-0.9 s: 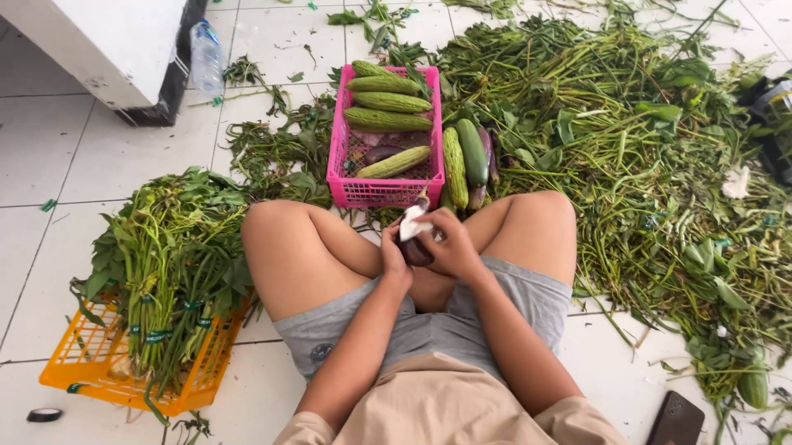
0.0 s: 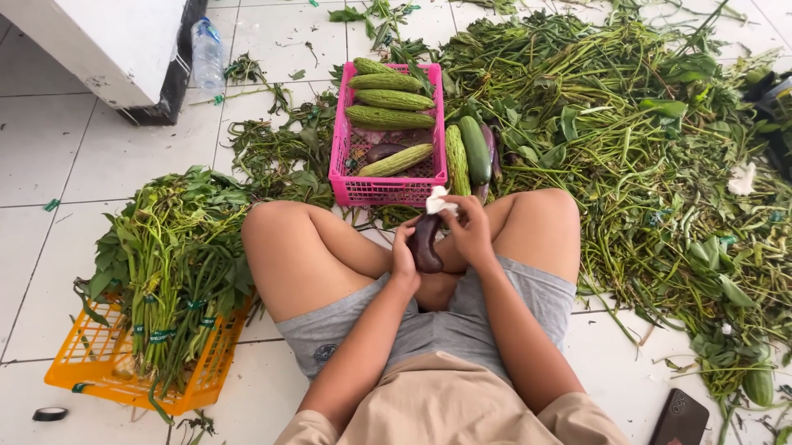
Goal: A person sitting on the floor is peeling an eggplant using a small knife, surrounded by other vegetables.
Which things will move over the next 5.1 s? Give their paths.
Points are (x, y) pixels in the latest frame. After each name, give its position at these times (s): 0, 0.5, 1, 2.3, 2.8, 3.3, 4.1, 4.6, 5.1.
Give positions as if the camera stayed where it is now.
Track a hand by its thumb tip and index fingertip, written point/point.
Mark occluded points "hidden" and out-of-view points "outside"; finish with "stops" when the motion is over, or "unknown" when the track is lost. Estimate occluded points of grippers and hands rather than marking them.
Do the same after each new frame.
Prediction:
white wiping tissue: (438, 201) (415, 223) (414, 225) (420, 219) (439, 202) (446, 195) (450, 195) (417, 219) (427, 217)
left hand: (411, 226)/(419, 218) (404, 227)/(411, 220) (397, 223)/(403, 211) (403, 222)/(412, 219) (411, 221)/(427, 227) (413, 218)/(428, 223) (418, 220)/(435, 221) (403, 221)/(418, 223) (410, 226)/(420, 224)
right hand: (441, 212)/(442, 199) (420, 234)/(416, 220) (418, 236)/(414, 222) (420, 231)/(418, 218) (442, 212)/(443, 200) (448, 207)/(449, 194) (455, 204)/(452, 190) (426, 228)/(421, 217) (431, 228)/(430, 214)

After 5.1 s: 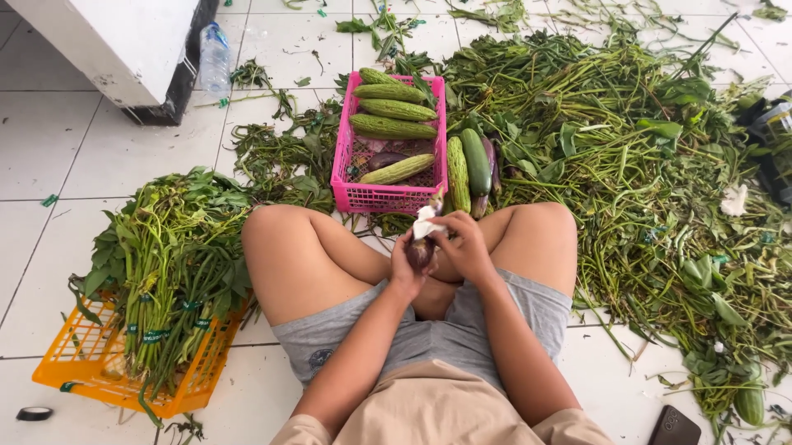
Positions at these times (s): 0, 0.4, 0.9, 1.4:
white wiping tissue: (426, 224) (420, 229) (440, 213) (425, 227)
right hand: (430, 235)/(429, 221) (425, 238)/(423, 228) (443, 223)/(445, 211) (430, 238)/(428, 226)

